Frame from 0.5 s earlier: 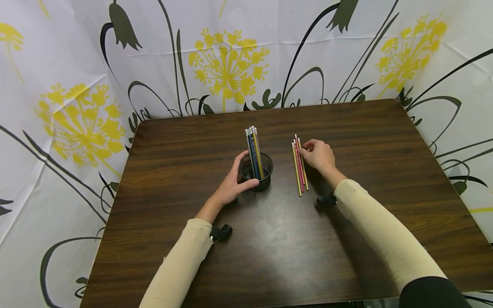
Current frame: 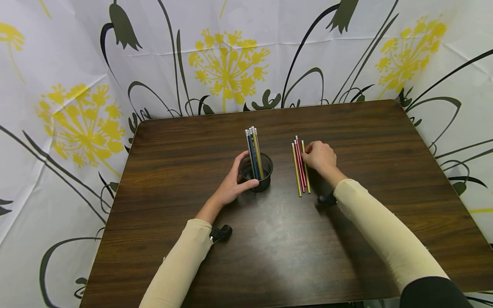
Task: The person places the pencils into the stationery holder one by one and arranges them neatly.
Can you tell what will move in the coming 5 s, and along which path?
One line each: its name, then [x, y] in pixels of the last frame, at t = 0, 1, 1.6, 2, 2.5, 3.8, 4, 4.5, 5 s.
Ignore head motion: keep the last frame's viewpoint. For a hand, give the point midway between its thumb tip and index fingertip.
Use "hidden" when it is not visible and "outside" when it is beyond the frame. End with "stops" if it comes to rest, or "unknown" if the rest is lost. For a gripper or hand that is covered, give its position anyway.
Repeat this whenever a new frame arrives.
yellow striped pencil: [307, 167] [287, 138] [256, 156] [254, 160] [252, 158] stops
right hand: [294, 154] [276, 122] [245, 148] [244, 153] [242, 152] [252, 140] [271, 134] [290, 150] [291, 153]

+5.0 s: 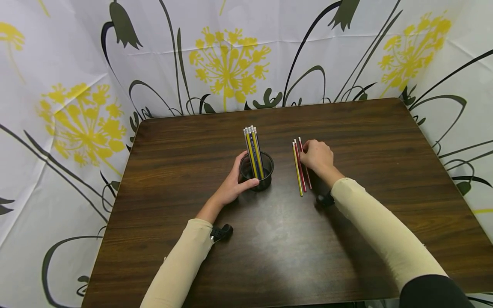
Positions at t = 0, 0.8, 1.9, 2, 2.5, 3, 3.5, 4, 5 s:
red striped pencil: [306, 164] [294, 135] [266, 154] [264, 156] [262, 155] stops
right hand: [293, 152] [285, 121] [254, 151] [254, 153] [253, 151] [252, 148] [254, 146] [286, 143] [290, 152]

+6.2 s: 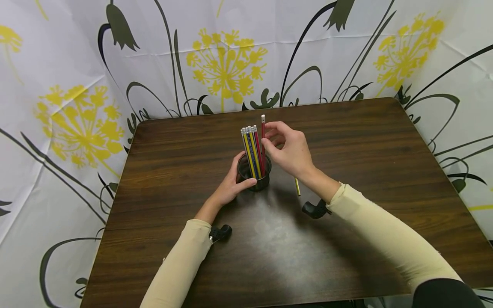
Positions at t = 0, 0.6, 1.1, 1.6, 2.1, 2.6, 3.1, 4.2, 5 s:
red striped pencil: [263, 146] [257, 155] [256, 154] [255, 152] [256, 153] [256, 153] [256, 153] [256, 153] hidden
yellow striped pencil: [297, 186] [297, 186] [297, 186] [297, 186] [297, 186] [297, 186] [296, 171] hidden [252, 156]
right hand: [254, 135] [248, 145] [247, 144] [246, 145] [253, 138] [282, 147] [283, 156] [257, 125] [243, 147]

